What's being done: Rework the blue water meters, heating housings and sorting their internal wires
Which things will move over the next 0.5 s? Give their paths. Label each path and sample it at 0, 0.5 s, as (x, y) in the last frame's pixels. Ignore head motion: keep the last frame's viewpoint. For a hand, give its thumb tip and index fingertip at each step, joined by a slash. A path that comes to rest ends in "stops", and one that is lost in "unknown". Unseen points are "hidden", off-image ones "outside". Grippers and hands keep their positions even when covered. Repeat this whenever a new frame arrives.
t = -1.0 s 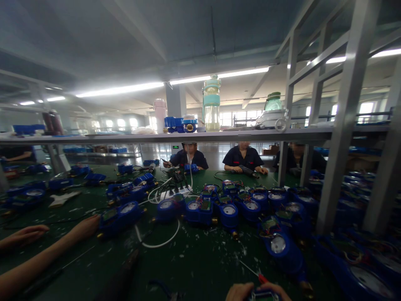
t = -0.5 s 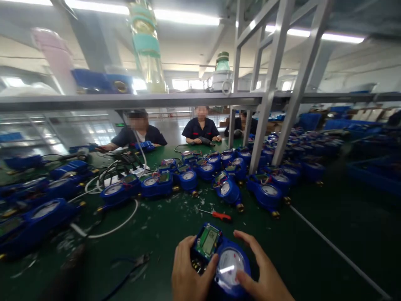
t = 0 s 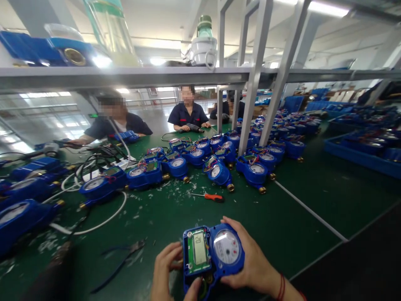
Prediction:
left hand: (196, 273)/(183, 249) (200, 266)/(189, 226)

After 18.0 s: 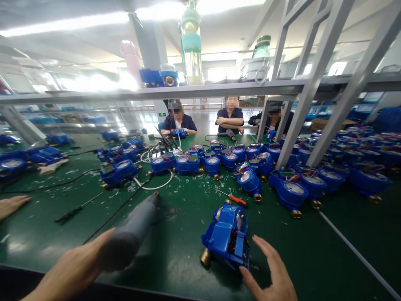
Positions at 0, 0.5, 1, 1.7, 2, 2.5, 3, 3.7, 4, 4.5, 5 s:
blue water meter: (226, 236) (223, 234) (223, 233) (229, 230) stops
right hand: (244, 267)/(255, 241) (239, 261)/(244, 235) (237, 265)/(238, 237) (236, 266)/(246, 236) (238, 261)/(246, 233) (236, 266)/(242, 233) (239, 247)/(237, 246) (231, 249)/(234, 249) (232, 246)/(234, 251) (229, 244)/(233, 250) (231, 248)/(236, 257)

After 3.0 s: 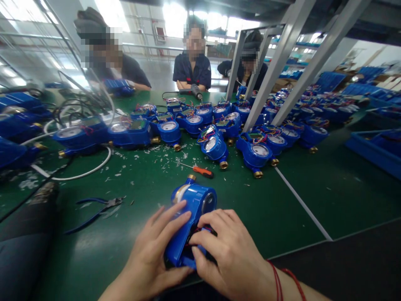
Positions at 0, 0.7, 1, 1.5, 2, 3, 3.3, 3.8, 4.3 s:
blue water meter: (191, 219) (191, 218) (190, 219) (188, 221) (188, 224) (186, 224) (187, 224) (188, 226) (187, 229)
left hand: (188, 260)/(189, 216) (185, 260)/(185, 219) (184, 261)/(185, 219) (183, 264)/(184, 220) (185, 270)/(186, 221) (184, 264)/(184, 217) (184, 265)/(183, 217) (179, 265)/(181, 216) (138, 279)/(158, 261)
right hand: (195, 249)/(192, 246) (184, 255)/(189, 248) (185, 251)/(189, 251) (180, 251)/(189, 248) (183, 254)/(192, 258) (179, 290)/(193, 228) (183, 275)/(191, 231) (180, 273)/(190, 237) (175, 271)/(194, 240)

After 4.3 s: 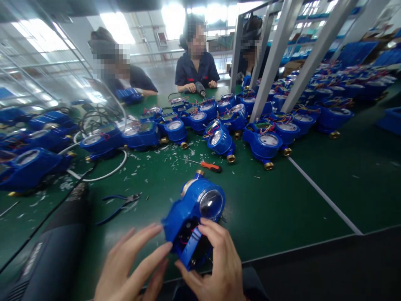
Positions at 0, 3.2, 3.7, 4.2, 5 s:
blue water meter: (194, 219) (177, 217) (173, 220) (168, 223) (176, 215)
right hand: (184, 257)/(200, 229) (168, 229)/(176, 208) (166, 228)/(177, 207) (168, 206)/(175, 209) (170, 183)/(174, 192)

